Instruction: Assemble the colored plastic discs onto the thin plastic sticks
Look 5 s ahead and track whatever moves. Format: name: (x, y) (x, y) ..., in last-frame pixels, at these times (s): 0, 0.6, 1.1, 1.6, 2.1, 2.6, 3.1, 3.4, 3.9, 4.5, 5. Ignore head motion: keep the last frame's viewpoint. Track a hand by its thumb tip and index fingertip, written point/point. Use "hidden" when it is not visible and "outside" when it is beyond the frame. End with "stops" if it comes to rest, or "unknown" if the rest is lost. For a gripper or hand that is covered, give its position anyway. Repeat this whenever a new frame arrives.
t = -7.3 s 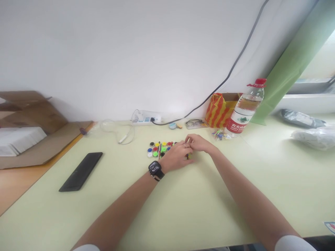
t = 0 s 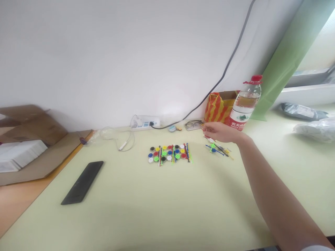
red plastic disc: (205, 130) (200, 134) (198, 135) (199, 135) (198, 135) (198, 135) (199, 134) (199, 135) (199, 135) (196, 135) (199, 149)
red plastic stick: (205, 133) (202, 138) (200, 137) (200, 137) (199, 138) (201, 138) (202, 137) (203, 137) (202, 137) (198, 138) (200, 141)
right hand: (205, 135)/(207, 136) (195, 129)/(199, 131) (194, 130)/(198, 133) (195, 130)/(200, 132) (195, 131)/(199, 133) (196, 130)/(200, 133) (196, 131)/(200, 132) (196, 131)/(200, 132) (196, 132)/(199, 133) (195, 135)/(197, 134) (203, 144)/(197, 141)

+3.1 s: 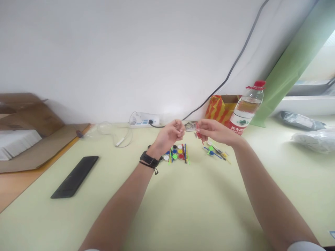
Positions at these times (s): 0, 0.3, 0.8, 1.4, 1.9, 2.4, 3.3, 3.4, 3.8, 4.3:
red plastic disc: (199, 135) (199, 136) (199, 136) (195, 136) (198, 150) (195, 149) (190, 147) stops
red plastic stick: (202, 138) (203, 138) (202, 138) (197, 139) (199, 143) (202, 149) stops
blue plastic disc: hidden hidden hidden hidden hidden (212, 153) (212, 133) (210, 137) (198, 136) (197, 140)
blue plastic stick: hidden hidden hidden hidden hidden (217, 156) (214, 142) (213, 141) (203, 141) (200, 135)
left hand: (182, 135)/(180, 128) (179, 133)/(176, 125) (185, 136)/(180, 130) (197, 138)/(195, 135) (199, 154)/(200, 153) (194, 152)/(193, 152) (189, 142)/(188, 145) (190, 140)/(190, 141) (203, 138)/(201, 133) (200, 145)/(198, 145)
right hand: (196, 131)/(199, 133) (196, 131)/(200, 133) (195, 133)/(199, 134) (194, 136)/(196, 135) (201, 145)/(195, 142) (210, 153)/(211, 149) (213, 139)/(214, 138) (208, 136)/(211, 136) (195, 134)/(197, 134) (201, 139)/(197, 137)

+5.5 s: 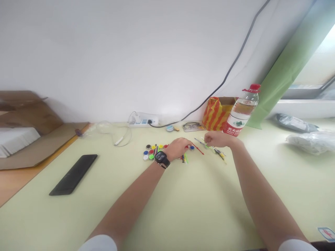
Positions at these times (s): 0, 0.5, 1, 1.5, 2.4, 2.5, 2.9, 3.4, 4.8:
green plastic disc: (206, 144) (193, 138) (193, 151) (188, 151) hidden hidden hidden hidden (188, 151)
green plastic stick: (207, 146) (196, 133) (198, 140) (202, 147) stops
white plastic disc: hidden hidden hidden (207, 144) (199, 138) (195, 137) (196, 146) (197, 156) (194, 151)
white plastic stick: hidden hidden hidden hidden (199, 133) (196, 132) (194, 136) (198, 141) (201, 146)
black plastic disc: hidden hidden hidden (218, 151) (218, 151) (218, 151) (218, 151) hidden (209, 138)
black plastic stick: hidden hidden hidden (220, 155) (220, 155) (220, 155) (220, 155) (220, 155) (209, 139)
left hand: (188, 149)/(193, 147) (195, 142)/(195, 138) (194, 154)/(196, 151) (192, 155)/(190, 149) (195, 147)/(196, 137) (197, 143)/(196, 135) (197, 144)/(194, 144) (199, 158)/(199, 158) (184, 139)/(182, 144)
right hand: (210, 147)/(207, 145) (195, 140)/(193, 138) (200, 143)/(197, 142) (208, 142)/(209, 140) (198, 138)/(200, 137) (196, 138)/(197, 136) (195, 138)/(195, 138) (199, 144)/(198, 142) (209, 142)/(212, 140)

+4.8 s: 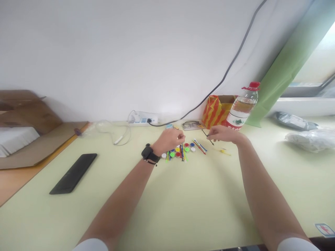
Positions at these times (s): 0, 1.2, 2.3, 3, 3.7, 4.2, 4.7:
black plastic disc: (208, 137) (188, 133) (185, 155) (190, 154) stops
black plastic stick: (208, 137) (189, 134) (198, 148) stops
yellow plastic disc: (222, 151) hidden hidden (190, 122) (188, 126) (192, 141) (196, 155)
yellow plastic stick: (226, 153) hidden hidden (188, 119) (189, 126) (198, 126) (199, 141)
left hand: (183, 138)/(181, 142) (190, 137)/(192, 137) (191, 156)/(188, 149) (193, 130)/(189, 126) (189, 130)/(195, 124) (196, 142)/(193, 143) (198, 158)/(197, 155)
right hand: (208, 140)/(211, 138) (191, 137)/(190, 135) (224, 154)/(222, 149) (193, 119)/(191, 124) (190, 126)/(190, 128) (195, 131)/(193, 131) (197, 142)/(199, 140)

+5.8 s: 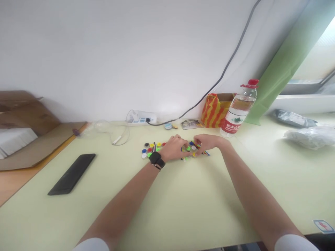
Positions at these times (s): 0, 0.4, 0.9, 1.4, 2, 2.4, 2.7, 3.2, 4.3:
left hand: (192, 154)/(187, 150) (192, 155)/(190, 148) (189, 146)/(187, 142) (177, 133)/(177, 130) (157, 149)/(156, 141) (160, 149)/(161, 143) (162, 150)/(164, 144) (162, 150)/(165, 142) (151, 146)/(154, 143)
right hand: (197, 156)/(199, 146) (195, 153)/(195, 144) (198, 147)/(198, 143) (196, 141)/(197, 140) (200, 142)/(198, 136) (191, 147)/(189, 137) (176, 159)/(172, 147) (173, 159)/(169, 147) (187, 149)/(185, 140)

